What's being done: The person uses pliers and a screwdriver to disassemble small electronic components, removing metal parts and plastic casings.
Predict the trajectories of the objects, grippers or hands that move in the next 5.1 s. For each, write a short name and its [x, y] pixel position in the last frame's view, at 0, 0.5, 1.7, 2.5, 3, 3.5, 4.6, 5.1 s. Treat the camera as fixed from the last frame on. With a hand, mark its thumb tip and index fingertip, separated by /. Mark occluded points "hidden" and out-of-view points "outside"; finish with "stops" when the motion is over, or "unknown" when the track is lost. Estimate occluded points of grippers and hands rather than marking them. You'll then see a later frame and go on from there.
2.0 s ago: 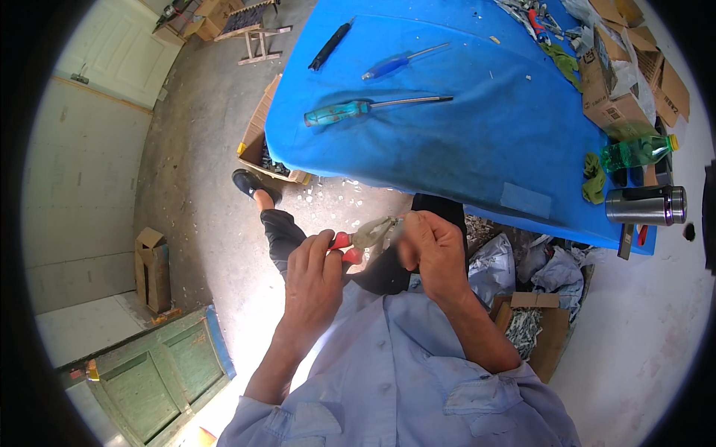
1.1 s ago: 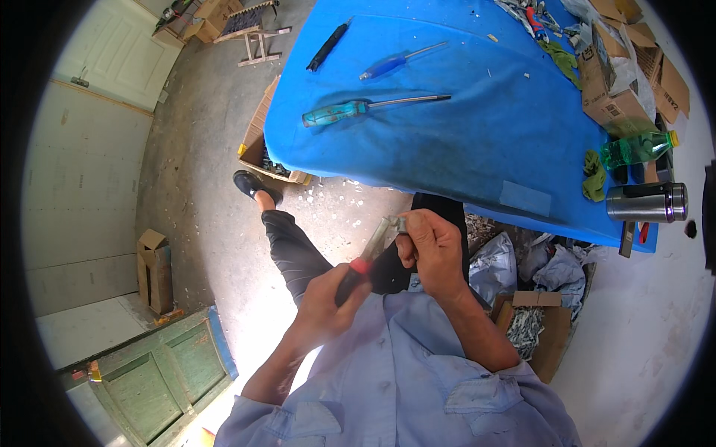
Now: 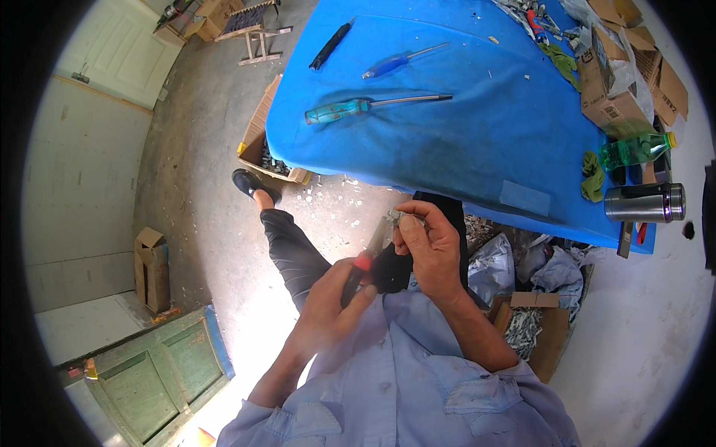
red-handled pliers: [364, 261] [364, 262] [361, 265] [359, 268] [353, 269] [334, 263] [306, 261] [302, 268]
small cylindrical metal component: [396, 217] [404, 221] [401, 221] [399, 224] [400, 222] [393, 226] [383, 254] [336, 238]
left hand: [374, 289]/[368, 267] [374, 290]/[369, 269] [367, 292]/[361, 277] [365, 287]/[364, 274] [355, 284]/[355, 267] [337, 277]/[335, 258] [314, 272]/[316, 263] [311, 278]/[314, 271]
right hand: [402, 221]/[396, 209] [397, 230]/[393, 212] [397, 226]/[390, 215] [398, 227]/[388, 221] [410, 210]/[395, 224] [403, 216]/[389, 223] [386, 258]/[383, 257] [337, 248]/[332, 231]

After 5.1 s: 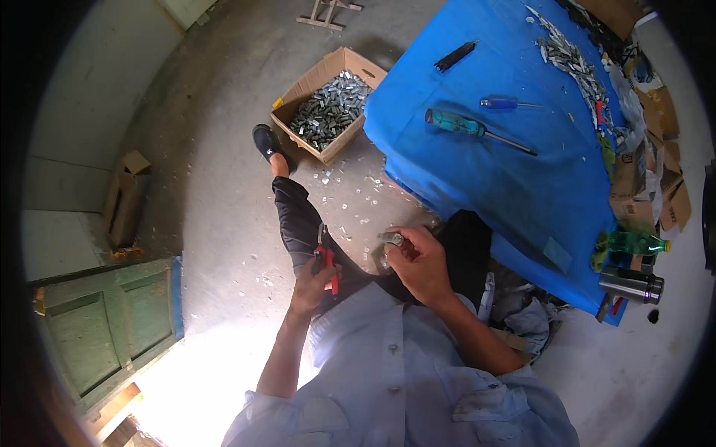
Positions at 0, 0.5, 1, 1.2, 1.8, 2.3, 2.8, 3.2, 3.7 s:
red-handled pliers: [324, 255] [335, 251] [339, 196] [384, 134] [411, 110] stops
small cylindrical metal component: [393, 239] [401, 243] [438, 245] [461, 247] [479, 243] [527, 184] [535, 173] hidden hidden
left hand: [332, 268]/[332, 261] [344, 271]/[341, 264] [350, 216]/[334, 199] [390, 156]/[368, 134] [370, 127]/[361, 106] [317, 264]/[315, 260] [321, 275]/[318, 266] [333, 307]/[333, 307] [333, 282]/[329, 277]
right hand: [391, 249]/[390, 230] [391, 251]/[397, 237] [427, 254]/[436, 243] [451, 256]/[456, 247] [475, 247]/[478, 242] [521, 184]/[521, 186] [532, 175]/[536, 171] [537, 159]/[540, 158] [530, 172]/[535, 173]

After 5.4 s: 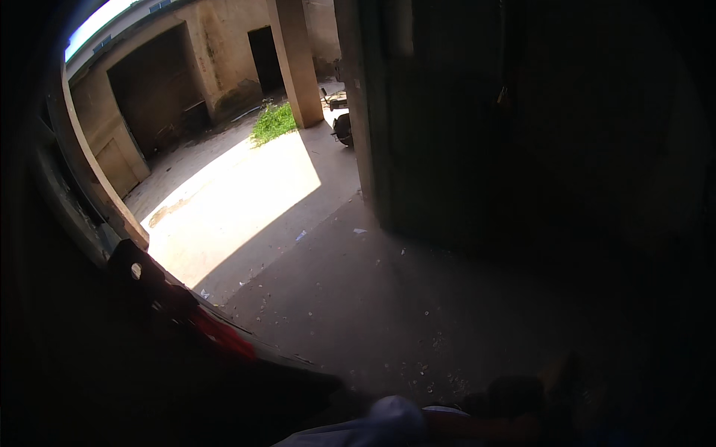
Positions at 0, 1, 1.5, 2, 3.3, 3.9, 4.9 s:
left hand: [524, 436]/[523, 433] [539, 446]/[541, 444] outside outside outside outside outside

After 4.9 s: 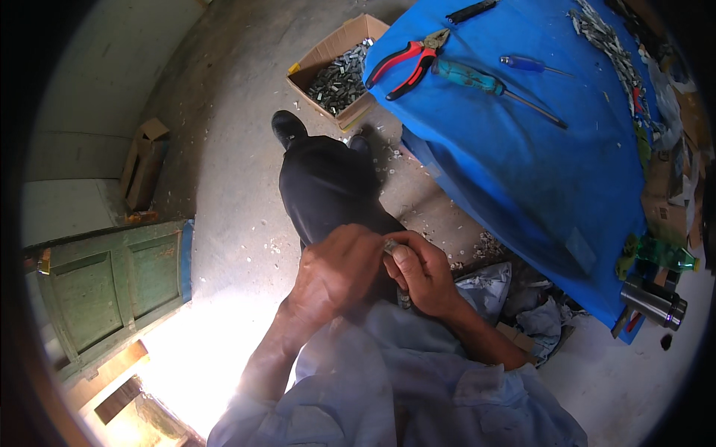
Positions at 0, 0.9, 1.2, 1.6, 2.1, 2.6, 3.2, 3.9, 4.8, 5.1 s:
small cylindrical metal component: [392, 247] [389, 248] [389, 249] [391, 246] [390, 246] [386, 248] [388, 252] [387, 245] [419, 233] [423, 231]
left hand: [373, 253]/[379, 243] [370, 254]/[382, 237] [370, 255]/[385, 238] [371, 256]/[378, 242] [375, 254]/[379, 242] [368, 253]/[377, 243] [370, 256]/[373, 253] [367, 240]/[367, 239] [393, 217]/[401, 209] [400, 228]/[405, 216]
right hand: [396, 251]/[381, 249] [392, 252]/[379, 250] [395, 248]/[379, 250] [401, 243]/[383, 251] [398, 245]/[380, 250] [391, 250]/[379, 254] [390, 257]/[380, 249] [393, 253]/[384, 241] [416, 250]/[422, 223] [414, 246]/[421, 220]

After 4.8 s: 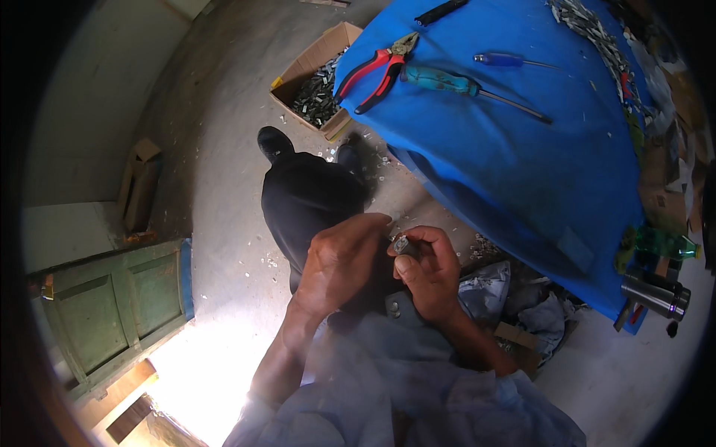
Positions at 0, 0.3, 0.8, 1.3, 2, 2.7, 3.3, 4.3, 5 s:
small cylindrical metal component: [402, 245] [405, 243] [408, 243] [406, 248] [408, 244] [407, 239] [401, 236] [385, 236] [384, 238]
left hand: [373, 231]/[382, 222] [380, 242]/[384, 230] [382, 252]/[392, 236] [384, 266]/[390, 240] [388, 269]/[393, 240] [407, 280]/[394, 232] [390, 257]/[376, 220] [372, 249]/[375, 238] [374, 248]/[371, 240]
right hand: [399, 262]/[404, 235] [398, 258]/[403, 231] [400, 255]/[403, 233] [397, 259]/[402, 236] [399, 253]/[404, 232] [397, 251]/[402, 230] [391, 245]/[396, 226] [385, 250]/[387, 227] [399, 241]/[393, 228]

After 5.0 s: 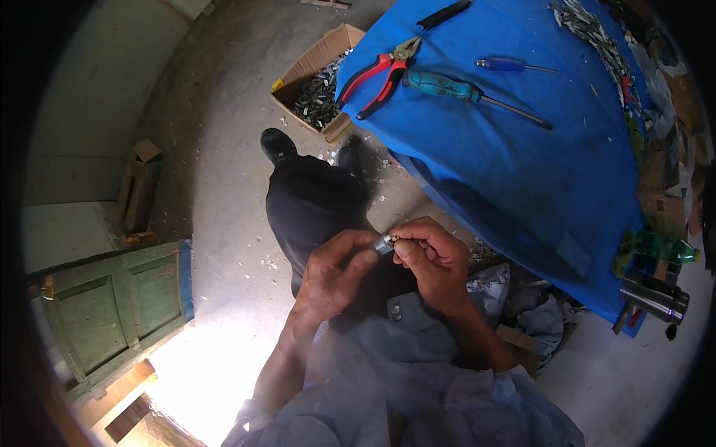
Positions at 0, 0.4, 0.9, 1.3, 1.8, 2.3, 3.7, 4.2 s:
red-handled pliers: [383, 74] [383, 74] [383, 74] [383, 74] [383, 74] [389, 64] [367, 82] [367, 82]
small cylindrical metal component: [385, 244] [311, 214] [260, 284] [259, 177] hidden hidden hidden hidden
teal-handled screwdriver: [475, 95] [475, 95] [475, 95] [475, 95] [475, 95] [475, 95] [450, 61] [454, 65]
left hand: [374, 254]/[371, 244] [302, 232]/[306, 221] [259, 288]/[263, 292] [257, 184]/[259, 184] [306, 126]/[314, 129] [381, 63]/[373, 52] [432, 76]/[435, 54] [461, 115]/[473, 95]
right hand: [400, 247]/[394, 233] [433, 233]/[431, 213] [529, 195]/[534, 181] [526, 191]/[531, 182] [525, 196]/[531, 186] [508, 191]/[516, 181] [502, 190]/[508, 182] [567, 145]/[566, 142]

